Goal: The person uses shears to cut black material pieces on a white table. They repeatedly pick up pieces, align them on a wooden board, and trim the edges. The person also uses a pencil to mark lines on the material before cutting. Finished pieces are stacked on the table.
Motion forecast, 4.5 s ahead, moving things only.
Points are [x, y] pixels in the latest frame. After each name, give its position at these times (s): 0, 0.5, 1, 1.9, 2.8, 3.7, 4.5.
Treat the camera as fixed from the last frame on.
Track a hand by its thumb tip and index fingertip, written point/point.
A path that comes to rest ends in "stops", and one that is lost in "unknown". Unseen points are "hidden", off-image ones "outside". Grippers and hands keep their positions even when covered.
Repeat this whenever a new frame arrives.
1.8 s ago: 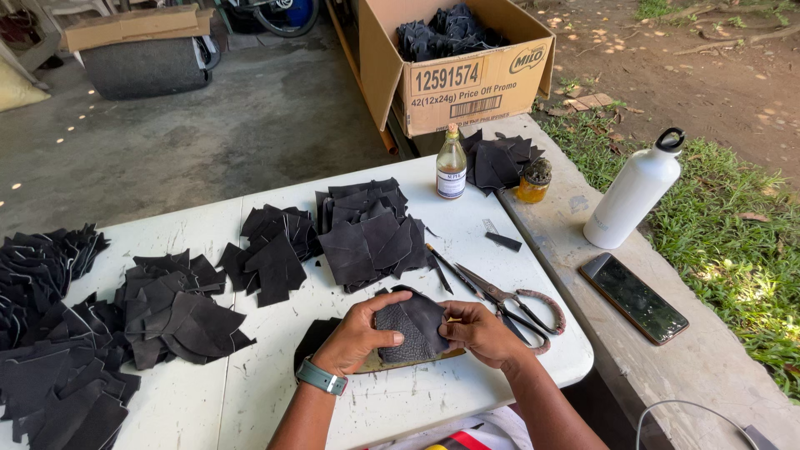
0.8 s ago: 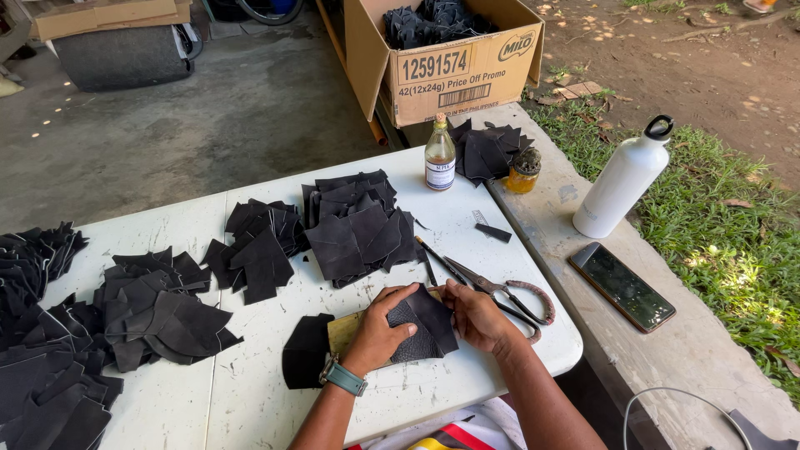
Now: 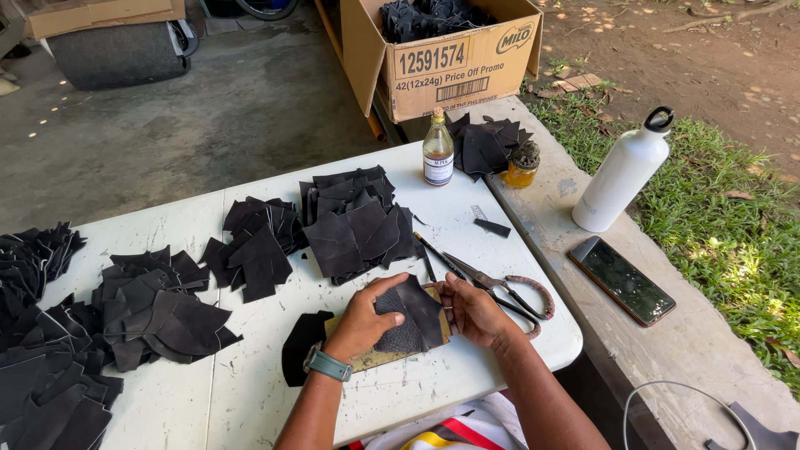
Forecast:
textured black leather piece: [412, 316] [428, 324] [424, 318] [429, 319] [422, 316] [432, 308] [451, 257]
yellow wooden board: [381, 350] [346, 331] [367, 322] [368, 324] [365, 321] [389, 324] [403, 324]
left hand: [401, 319]/[409, 276] [419, 327]/[422, 281] [393, 340]/[385, 286] [396, 349]/[397, 317] [396, 343]/[383, 317] [398, 342]/[390, 322] [410, 358]/[381, 318]
right hand: [451, 269]/[430, 293] [429, 306]/[424, 296] [432, 294]/[421, 288] [439, 293]/[431, 288] [436, 292]/[422, 285] [449, 287]/[446, 276] [476, 258]/[465, 244]

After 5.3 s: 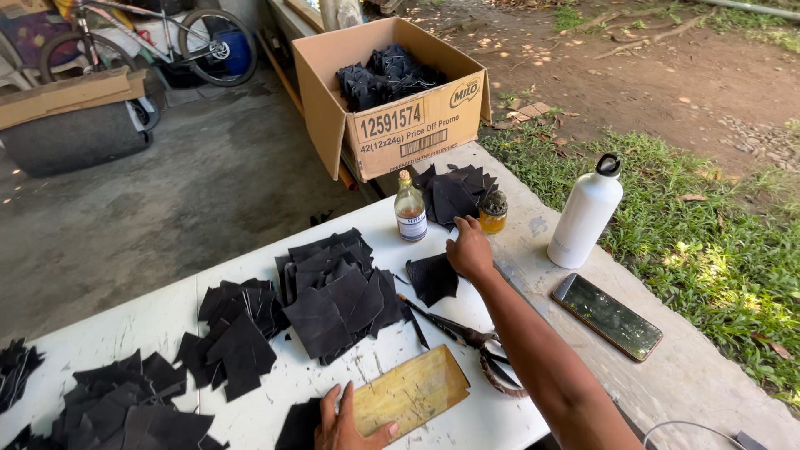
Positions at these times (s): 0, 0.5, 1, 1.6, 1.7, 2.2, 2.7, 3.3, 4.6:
yellow wooden board: [406, 395] [402, 381] [398, 369] [343, 340] [344, 343] [350, 352] [355, 351] [350, 346] [390, 431]
smooth black leather piece: hidden [431, 208] [441, 197] [421, 333] [422, 345] [429, 351] [428, 338] [426, 346] [434, 351]
right hand: [450, 241]/[459, 216] [442, 234]/[451, 201] [449, 206]/[451, 211] [434, 317]/[411, 309] [432, 322]/[408, 317] [435, 328]/[411, 325] [439, 324]/[414, 318] [437, 331]/[414, 320] [457, 334]/[441, 331]

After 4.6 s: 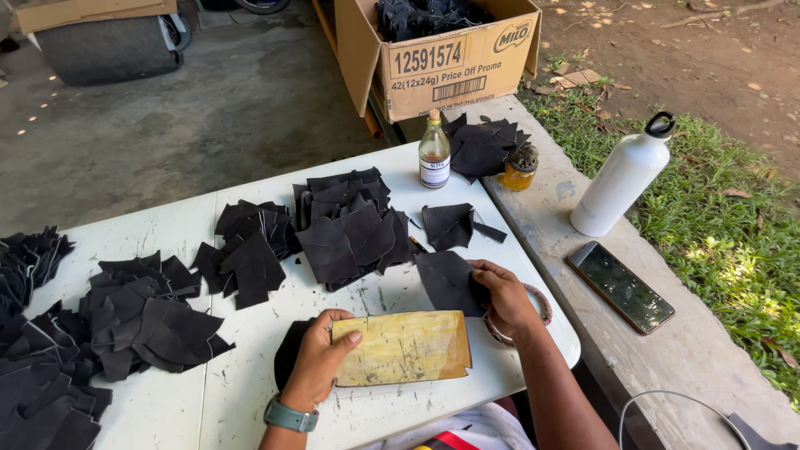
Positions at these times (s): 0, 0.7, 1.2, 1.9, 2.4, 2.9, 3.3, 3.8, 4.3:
yellow wooden board: [401, 347] [408, 367] [397, 354] [418, 334] [425, 343] [425, 343] [425, 343] [419, 311] [463, 303]
smooth black leather piece: [451, 283] [471, 188] stops
notched black leather piece: [290, 354] [290, 354] [310, 342] [314, 344] [316, 348] [324, 330] [327, 326] [331, 323] [369, 328]
thin black leather strip: [426, 267] [426, 267] [426, 267] [426, 267] [422, 273] [472, 247] [468, 236] stops
left hand: [359, 332]/[355, 320] [358, 354]/[336, 328] [324, 359]/[298, 337] [331, 365]/[300, 325] [329, 362]/[283, 314] [306, 331]/[311, 310] [308, 329]/[313, 307] [322, 335]/[319, 308] [352, 326]/[353, 307]
right hand: [475, 273]/[460, 268] [469, 261]/[469, 243] [411, 358]/[411, 315] [427, 335]/[424, 301] [420, 292]/[427, 274] [475, 257]/[476, 251] [445, 292]/[454, 266] [418, 350]/[418, 311] [379, 335]/[382, 302]

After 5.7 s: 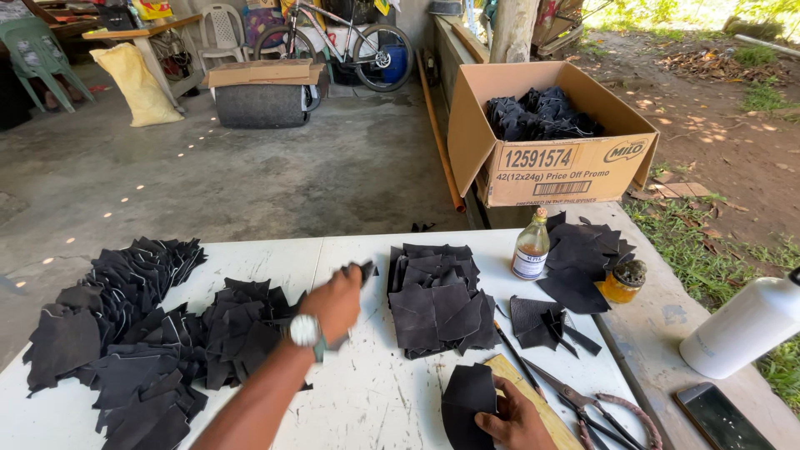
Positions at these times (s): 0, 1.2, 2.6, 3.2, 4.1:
notched black leather piece: [469, 405] [506, 439] stops
small stack of black leather pieces: [350, 281] [381, 430] [392, 425] [393, 419] [407, 425]
left hand: [350, 299]/[350, 280] [340, 433]/[316, 418] outside [349, 449]/[322, 434] [413, 418]/[407, 404]
right hand: [481, 414]/[484, 382] outside outside/[459, 426] [479, 408]/[480, 377] [528, 407]/[525, 402]

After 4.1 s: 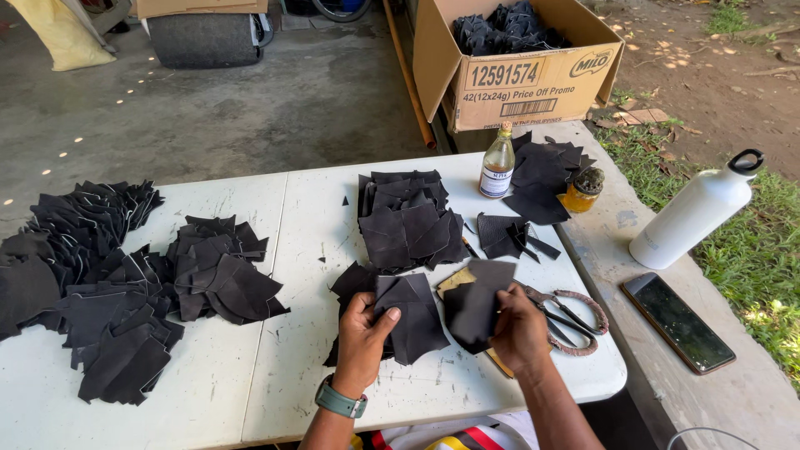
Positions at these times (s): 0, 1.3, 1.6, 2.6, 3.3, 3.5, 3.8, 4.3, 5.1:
small stack of black leather pieces: [390, 312] [379, 314] [374, 312] [385, 299] [388, 312] [388, 318] [397, 313] [391, 317] [344, 273]
left hand: [396, 311]/[391, 301] [361, 348]/[333, 328] [338, 329]/[324, 326] [305, 303]/[310, 290] [355, 305]/[359, 302] [362, 308]/[363, 302] [395, 337]/[371, 295] [397, 331]/[371, 294] [349, 278]/[320, 249]
right hand: [500, 295]/[498, 291] [505, 290]/[501, 277] [473, 310]/[467, 293] [391, 278]/[398, 248] [390, 309]/[407, 277] [392, 323]/[404, 284] [403, 341]/[416, 266] [392, 355]/[408, 277] [410, 329]/[412, 290]

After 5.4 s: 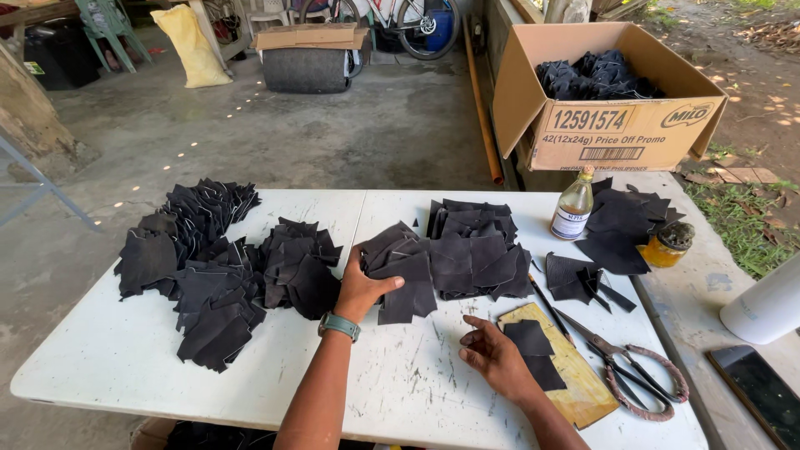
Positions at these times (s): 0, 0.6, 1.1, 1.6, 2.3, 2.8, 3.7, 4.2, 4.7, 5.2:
bunch of black leather pieces: [219, 333] [219, 333] [216, 297] [231, 295] [509, 325] [496, 336] [488, 348] [505, 333] [484, 342] [419, 355]
left hand: [399, 283]/[376, 249] [365, 308]/[313, 267] [257, 317]/[213, 287] [335, 333]/[317, 300] [465, 298]/[472, 291] [459, 300]/[471, 294] [465, 312]/[474, 307] [454, 316]/[464, 307] [445, 314]/[454, 306] [420, 337]/[421, 326]
right hand: [461, 353]/[464, 322] [457, 352]/[457, 331] [458, 353]/[459, 332] [438, 358]/[439, 325] [500, 328]/[500, 302] [498, 330]/[520, 327] [486, 351]/[493, 329] [543, 328]/[540, 303] [488, 327]/[489, 311] [443, 362]/[440, 330]

